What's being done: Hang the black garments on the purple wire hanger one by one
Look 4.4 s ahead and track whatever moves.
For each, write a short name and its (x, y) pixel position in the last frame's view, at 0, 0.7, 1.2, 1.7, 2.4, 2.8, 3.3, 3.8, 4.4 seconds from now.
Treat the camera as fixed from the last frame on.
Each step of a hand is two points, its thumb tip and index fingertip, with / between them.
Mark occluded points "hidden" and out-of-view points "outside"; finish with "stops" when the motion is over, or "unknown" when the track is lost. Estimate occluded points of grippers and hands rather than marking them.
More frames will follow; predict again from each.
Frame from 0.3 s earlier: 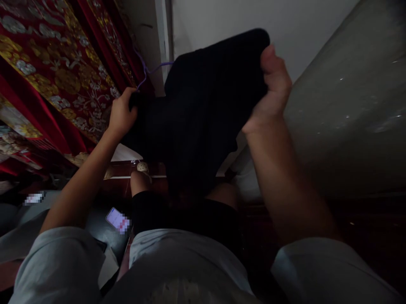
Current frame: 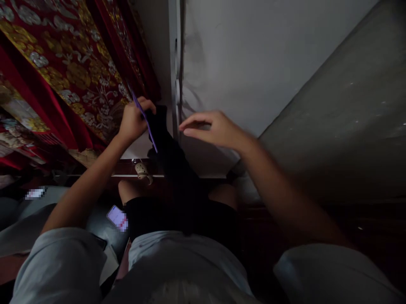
black short-sleeved shirt: (173, 160) (169, 167) (185, 135) (182, 134) (186, 138) (183, 137) (187, 135) (190, 135) (190, 134)
purple wire hanger: (143, 117) (176, 127) (188, 71) (175, 68) (186, 80) stops
left hand: (156, 111)/(154, 115) (161, 135)/(162, 125) (158, 146)/(165, 129) (178, 141)/(183, 127) (167, 161)/(172, 158) (176, 163)/(180, 157) (184, 163)/(175, 150) (185, 164)/(183, 162) (189, 161)/(189, 165)
right hand: (188, 133)/(181, 130) (200, 145)/(205, 127) (210, 112)/(226, 86) (205, 118)/(214, 77) (176, 164)/(179, 172) (186, 166)/(186, 172) (183, 168)/(181, 177) (184, 168)/(192, 185) (190, 167)/(193, 171)

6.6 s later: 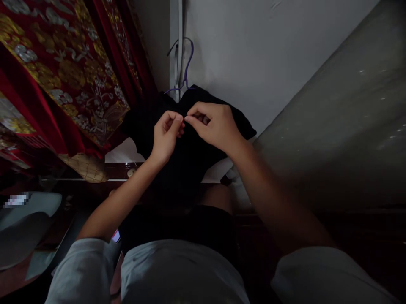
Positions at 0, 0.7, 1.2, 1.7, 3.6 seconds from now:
black short-sleeved shirt: (184, 150) (205, 147) (191, 165) (175, 174) (194, 155)
left hand: (184, 113)/(179, 124) (177, 112)/(171, 112) (160, 117)/(160, 112) (148, 134)/(151, 135) (155, 156)/(149, 159)
right hand: (185, 119)/(187, 122) (295, 84)/(276, 104) (246, 167)/(238, 178) (195, 169)/(197, 165) (225, 110)/(241, 116)

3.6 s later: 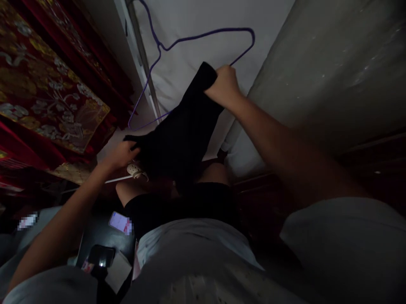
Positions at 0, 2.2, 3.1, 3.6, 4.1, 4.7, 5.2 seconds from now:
black short-sleeved shirt: (178, 139) (178, 112) (158, 172) (159, 128) (170, 131) (164, 128) (164, 129)
purple wire hanger: (165, 55) (165, 55) (135, 147) (125, 62) (123, 80) stops
left hand: (141, 150)/(136, 155) (160, 104)/(162, 82) (119, 167)/(122, 167) (100, 113)/(93, 102) (159, 156)/(161, 151) (171, 169)/(153, 156) (170, 172)/(170, 173)
right hand: (197, 86)/(213, 88) (235, 22)/(220, 48) (177, 130)/(175, 118) (191, 49)/(170, 67) unknown

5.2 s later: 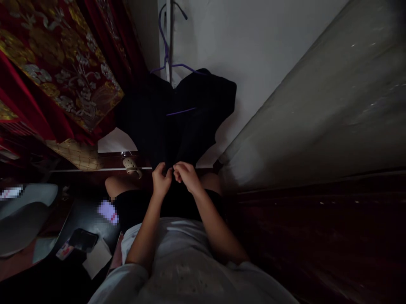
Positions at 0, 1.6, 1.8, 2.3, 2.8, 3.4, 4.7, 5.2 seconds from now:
black short-sleeved shirt: (174, 125) (175, 122) (176, 131) (183, 161) (179, 145) (181, 139) (191, 133) (184, 130)
left hand: (171, 168)/(170, 169) (126, 143)/(133, 150) (135, 145)/(140, 147) (176, 144)/(178, 144) (147, 153)/(148, 153) (130, 124)/(127, 122) (127, 81)/(135, 86) (137, 84)/(134, 80)
right hand: (174, 165)/(175, 170) (168, 147)/(171, 154) (176, 148)/(177, 152) (185, 145)/(189, 149) (186, 85)/(187, 91) (206, 98)/(217, 99) unknown

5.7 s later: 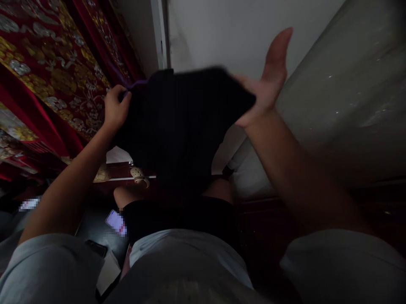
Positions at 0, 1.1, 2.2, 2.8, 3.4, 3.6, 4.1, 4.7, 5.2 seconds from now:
black short-sleeved shirt: (181, 127) (179, 133) (177, 134) (179, 134) (173, 131) (183, 142) (176, 144) (172, 143) (166, 134)
purple wire hanger: (129, 86) (189, 74) (171, 84) stops
left hand: (132, 91)/(129, 96) (109, 91)/(116, 94) (176, 170)/(177, 168) (173, 169)/(175, 168) (189, 145)/(190, 139) (182, 121)/(182, 113) (172, 115)/(172, 115) (166, 111)/(165, 116) unknown
right hand: (275, 27)/(198, 94) (198, 117)/(216, 81) (177, 162)/(179, 169) (173, 166)/(174, 171) (185, 99)/(184, 108) (183, 104)/(187, 113) (173, 114)/(176, 123) (168, 114)/(170, 122) (172, 150)/(174, 156)

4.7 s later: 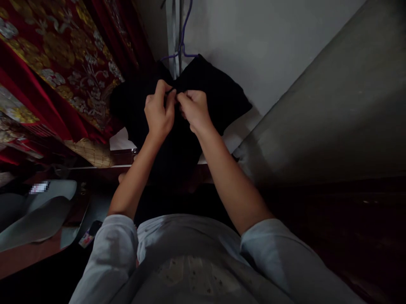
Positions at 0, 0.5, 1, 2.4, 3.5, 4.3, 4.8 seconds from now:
black short-sleeved shirt: (179, 127) (173, 116) (181, 156) (183, 134) (178, 134) (193, 121) (199, 116)
purple wire hanger: (181, 53) (181, 53) (181, 53) (181, 53) (188, 49) (176, 44) (182, 44)
right hand: (176, 93)/(177, 102) (178, 135)/(181, 141) (185, 140)/(185, 143) (210, 92)/(217, 95) (202, 101)/(203, 97) unknown

